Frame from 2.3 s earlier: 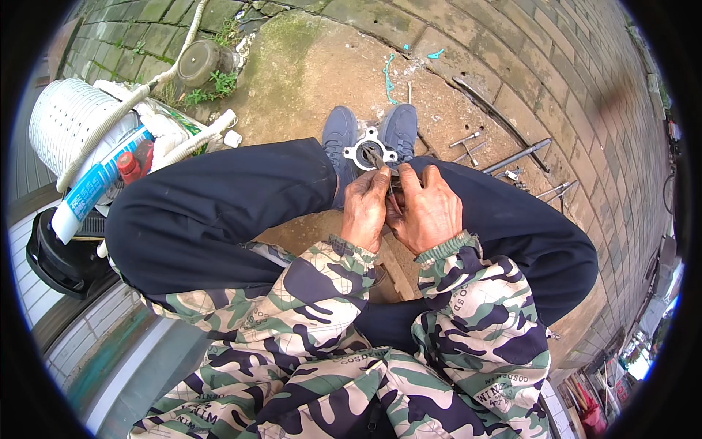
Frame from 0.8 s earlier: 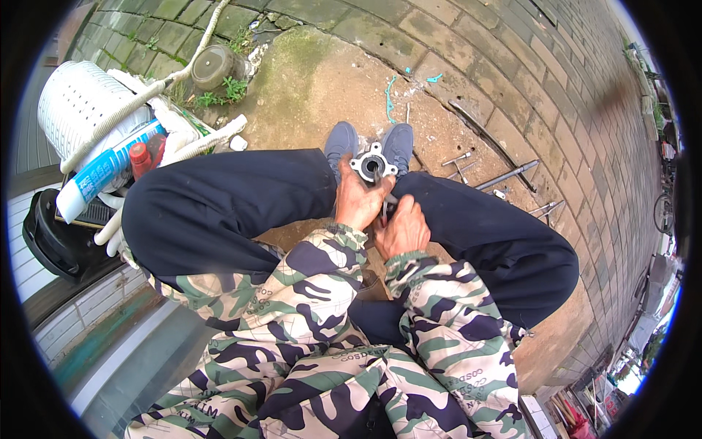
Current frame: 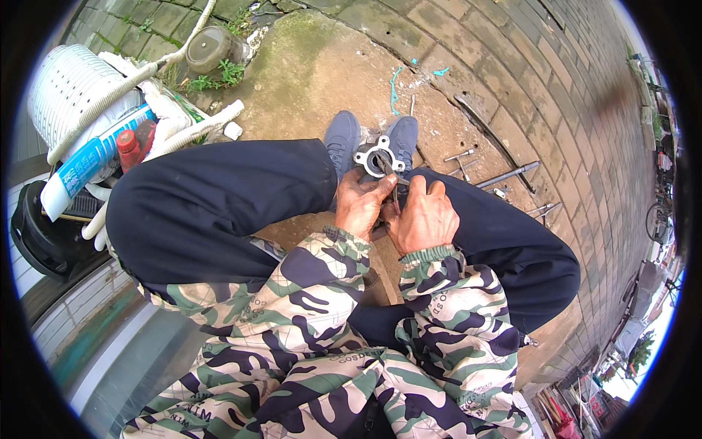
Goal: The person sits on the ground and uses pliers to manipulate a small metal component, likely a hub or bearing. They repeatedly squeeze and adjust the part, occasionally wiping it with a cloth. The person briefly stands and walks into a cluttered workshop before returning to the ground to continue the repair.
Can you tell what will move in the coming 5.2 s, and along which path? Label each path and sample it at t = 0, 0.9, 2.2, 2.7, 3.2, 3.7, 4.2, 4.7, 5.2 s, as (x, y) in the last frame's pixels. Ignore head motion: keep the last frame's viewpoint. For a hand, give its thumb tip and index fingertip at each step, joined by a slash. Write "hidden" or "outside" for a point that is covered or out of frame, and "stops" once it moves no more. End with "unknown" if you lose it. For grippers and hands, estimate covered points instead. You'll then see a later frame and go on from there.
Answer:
left hand: (393, 175)/(375, 167) (394, 177)/(377, 166) (395, 185)/(369, 169) (394, 184)/(370, 167) (394, 184)/(372, 168) (396, 179)/(375, 166) (397, 180)/(376, 167) (397, 179)/(376, 167) (365, 148)/(365, 145)
right hand: (395, 210)/(417, 192) (389, 206)/(415, 195) (401, 217)/(421, 195) (400, 225)/(418, 196) (399, 225)/(417, 195) (400, 221)/(419, 194) (399, 221)/(420, 191) (400, 222)/(418, 188) (402, 213)/(422, 196)

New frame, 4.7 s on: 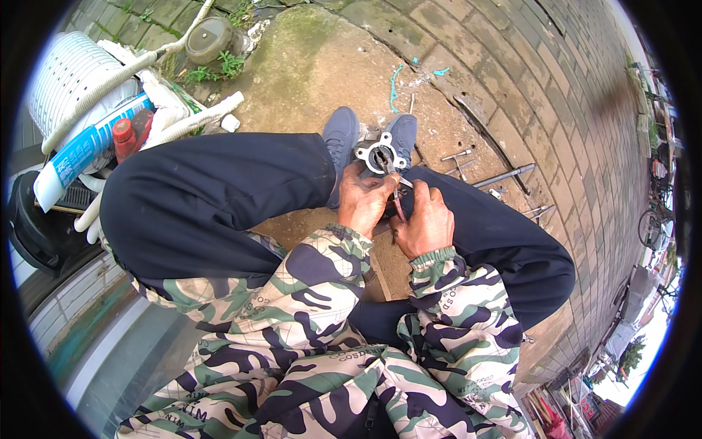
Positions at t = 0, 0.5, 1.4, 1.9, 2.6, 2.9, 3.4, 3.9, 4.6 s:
left hand: (397, 176)/(375, 163) (366, 145)/(365, 142) (356, 130)/(368, 142) (353, 126)/(366, 141) (356, 127)/(369, 141) (356, 128)/(369, 141) stops
right hand: (398, 219)/(417, 186) (401, 210)/(421, 194) (399, 197)/(409, 187) (405, 184)/(417, 174) (404, 196)/(414, 184) (397, 197)/(408, 187) (398, 188)/(410, 179) (396, 183)/(405, 176) (399, 186)/(408, 181)

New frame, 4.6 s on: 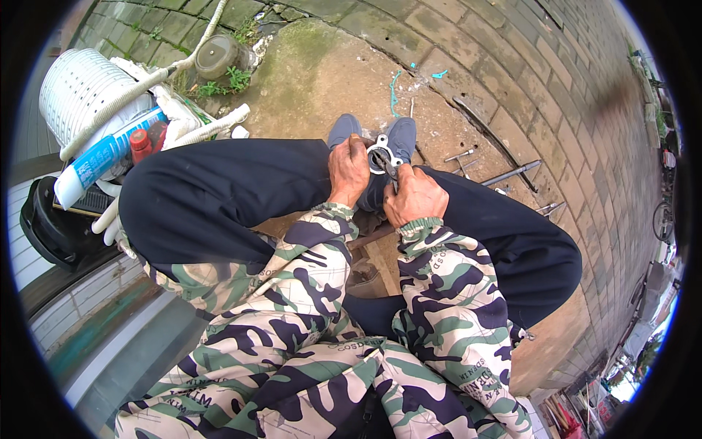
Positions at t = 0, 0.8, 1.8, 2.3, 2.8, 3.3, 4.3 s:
left hand: (356, 136)/(369, 146) (356, 146)/(369, 140) (352, 161)/(362, 147) (356, 157)/(363, 142) (364, 159)/(366, 146) (379, 174)/(375, 192) (389, 173)/(400, 195)
right hand: (396, 186)/(404, 180) (393, 182)/(401, 176) (392, 181)/(399, 177) (391, 181)/(399, 177) (386, 183)/(397, 184) (388, 184)/(398, 194) (403, 181)/(399, 170)

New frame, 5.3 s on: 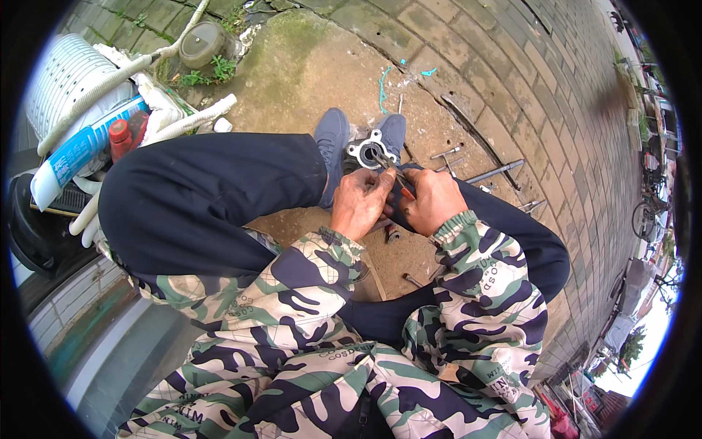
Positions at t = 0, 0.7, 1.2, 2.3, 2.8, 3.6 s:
red-handled pliers: (395, 172) (398, 162) (392, 170) (392, 173) (386, 175) (375, 179)
left hand: (391, 172)/(387, 190) (391, 167)/(385, 175) (389, 166)/(385, 172) (385, 158)/(385, 173) (382, 153)/(383, 173) (376, 157)/(373, 180)
right hand: (403, 198)/(408, 188) (410, 179)/(409, 172) (398, 188)/(401, 177) (390, 190)/(397, 182) (381, 190)/(389, 188) (373, 192)/(379, 191)

